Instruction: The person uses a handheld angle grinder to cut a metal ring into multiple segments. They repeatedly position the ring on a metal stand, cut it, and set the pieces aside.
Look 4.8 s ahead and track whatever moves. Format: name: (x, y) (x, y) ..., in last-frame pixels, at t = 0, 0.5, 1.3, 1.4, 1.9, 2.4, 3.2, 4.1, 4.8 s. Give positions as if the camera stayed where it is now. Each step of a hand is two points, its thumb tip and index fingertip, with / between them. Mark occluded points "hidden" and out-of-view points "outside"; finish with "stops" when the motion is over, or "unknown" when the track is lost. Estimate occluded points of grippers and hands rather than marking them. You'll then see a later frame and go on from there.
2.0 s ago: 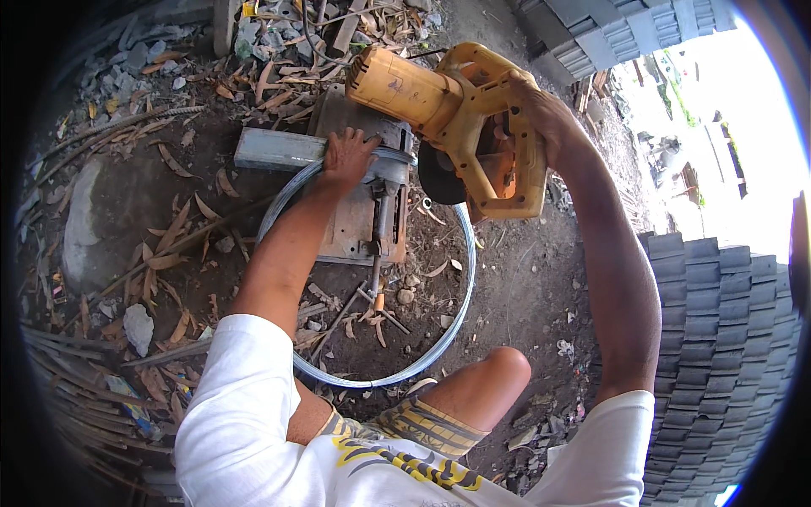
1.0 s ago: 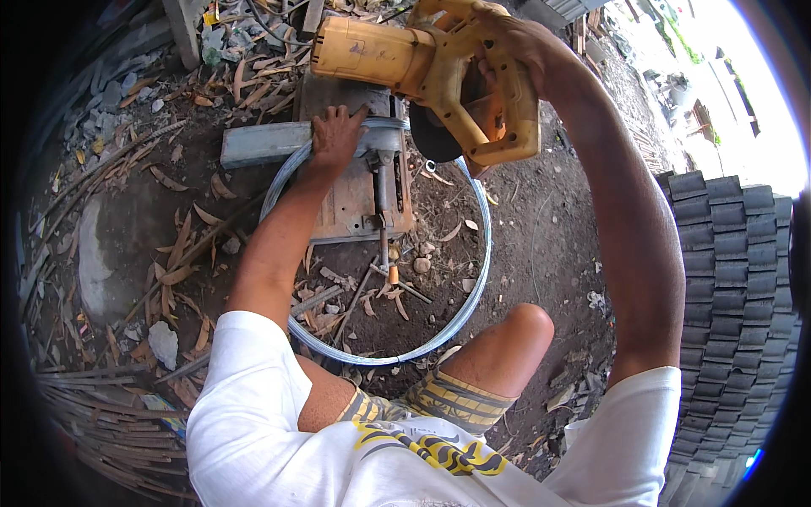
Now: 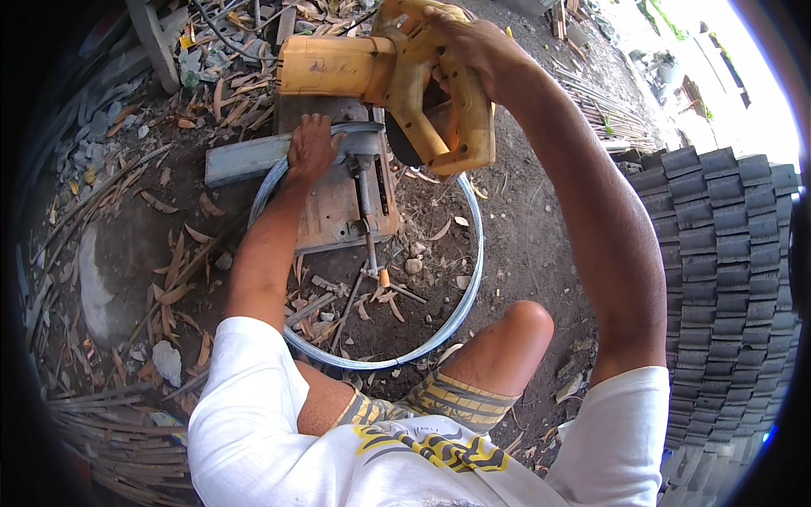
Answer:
left hand: (342, 136)/(327, 125) (339, 138)/(326, 125) (347, 144)/(332, 124) (346, 140)/(332, 122) (301, 167)/(278, 144) (284, 184)/(273, 199) stops
right hand: (425, 13)/(430, 41) (425, 19)/(431, 49) (436, 29)/(442, 53) (437, 27)/(443, 49) (426, 30)/(433, 49) (431, 28)/(437, 50) (435, 35)/(440, 54) (423, 43)/(439, 65) (430, 48)/(438, 67)

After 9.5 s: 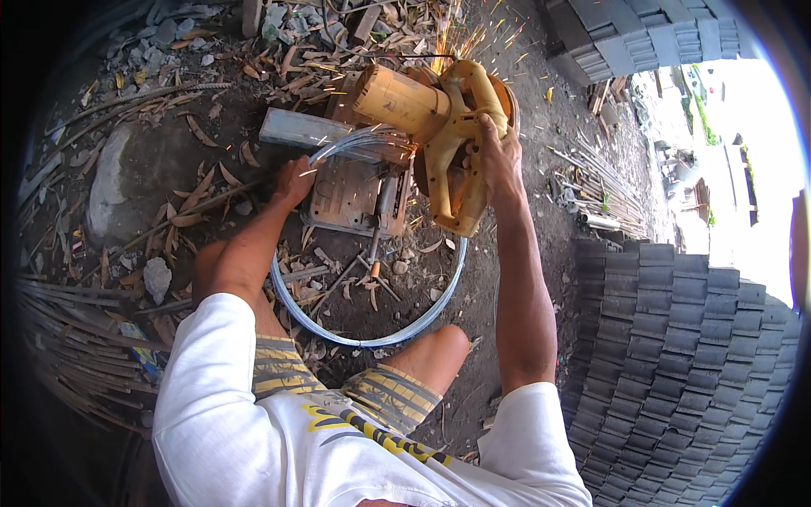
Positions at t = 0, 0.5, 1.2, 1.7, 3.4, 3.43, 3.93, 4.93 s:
yellow chop saw: (451, 129) (451, 126) (447, 130) (447, 130) (465, 108) (466, 105) (472, 110) (474, 121)
left hand: (323, 159)/(307, 165) (325, 159)/(310, 168) (327, 159)/(312, 167) (326, 158)/(312, 165) (312, 153)/(301, 161) (309, 154)/(297, 163) (291, 161)/(276, 168) (267, 162)/(248, 151)
right hand: (482, 115)/(482, 121) (482, 115)/(482, 123) (484, 118)/(481, 128) (484, 119)/(481, 129) (505, 76)/(494, 82) (505, 73)/(495, 80) (498, 74)/(505, 80) (437, 276)/(452, 277)

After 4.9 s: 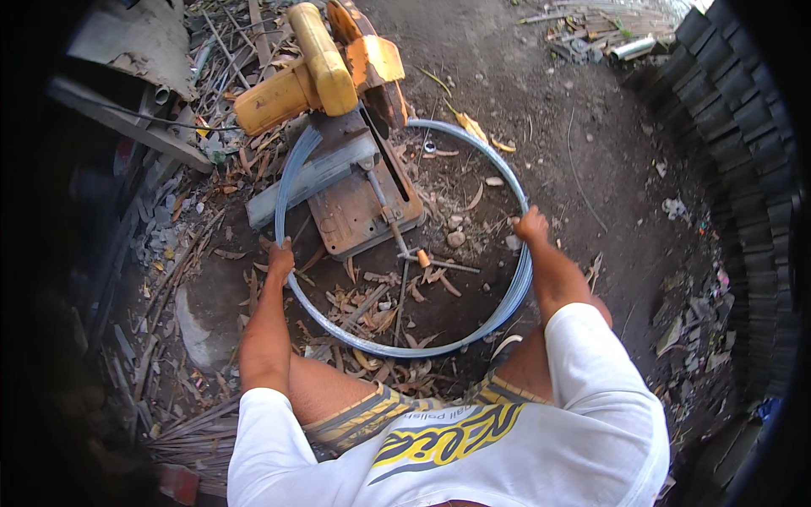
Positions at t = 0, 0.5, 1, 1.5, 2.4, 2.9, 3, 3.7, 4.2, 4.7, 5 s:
coil of galvanized wire: (461, 345) (469, 350) (519, 353) (491, 354) (515, 307) (546, 278) (551, 276) (514, 227) (536, 233) (593, 273) (582, 276)
left hand: (289, 237)/(275, 239) (291, 236)/(290, 247) (289, 242)/(293, 255) (291, 260)/(292, 269) (286, 228)/(288, 253) (271, 209)/(282, 240) (252, 201)/(265, 233) (326, 176)/(332, 198) (397, 133)/(395, 146) (548, 113)/(520, 118) (602, 122)/(561, 124)
right hand: (514, 220)/(531, 211) (537, 237)/(542, 236) (568, 201)/(576, 207) (566, 190)/(575, 196) (663, 162)/(659, 178) (696, 160)/(686, 176) (701, 168)/(691, 179) (649, 218)/(637, 222) (627, 230)/(622, 239) (613, 376)/(603, 348) unknown

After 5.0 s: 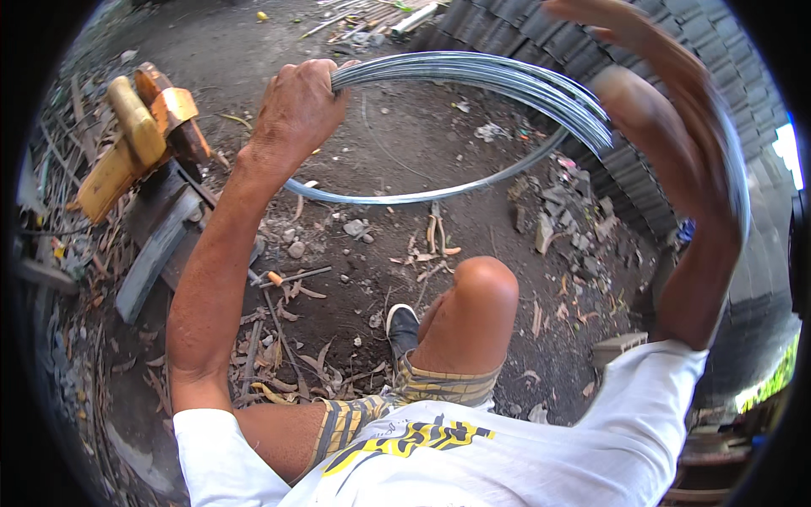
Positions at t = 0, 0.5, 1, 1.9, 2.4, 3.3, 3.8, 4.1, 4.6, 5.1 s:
coil of galvanized wire: (393, 199) (414, 198) (382, 189) (249, 180) (211, 217) (192, 191) (195, 182) stops
left hand: (352, 72)/(322, 92) (330, 80)/(302, 103) (246, 116)/(226, 150) (208, 261)/(195, 221) (194, 284)/(193, 292) (191, 246)/(197, 257) (185, 236)/(190, 249) (186, 254)/(194, 263) (186, 246)/(190, 263) (176, 236)/(182, 257)
right hand: (636, 95)/(578, 16) (689, 118)/(670, 128) (549, 205)/(532, 223) (518, 270)/(511, 284) (506, 290)/(514, 294) (467, 207)/(472, 213) (433, 231)/(432, 238) (417, 237)/(417, 244) (420, 237)/(420, 246) (405, 275)/(403, 284)

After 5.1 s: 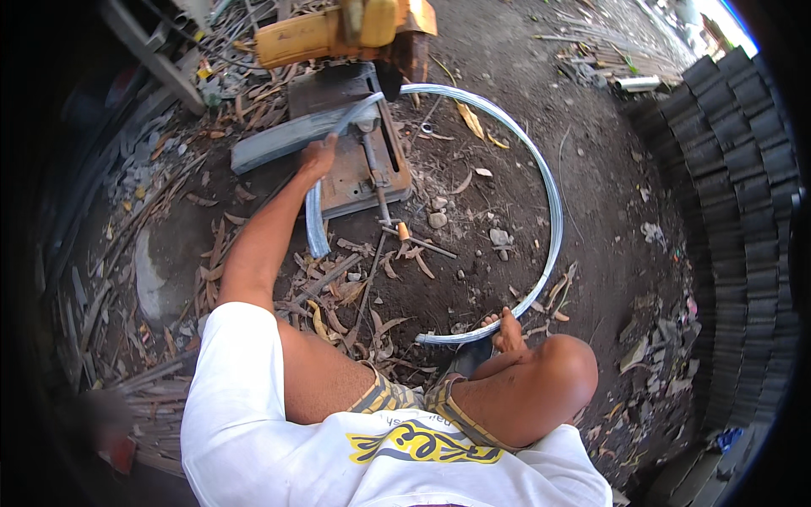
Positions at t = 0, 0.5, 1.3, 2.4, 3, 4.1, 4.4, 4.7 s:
yellow chop saw: (357, 28) (357, 28) (357, 28) (357, 28) (355, 22) (390, 71) (362, 51) (366, 47)
right hand: (506, 307)/(499, 313) (504, 306)/(498, 315) (502, 307)/(502, 316) (551, 231)/(551, 242) outside (392, 13)/(408, 4) outside outside

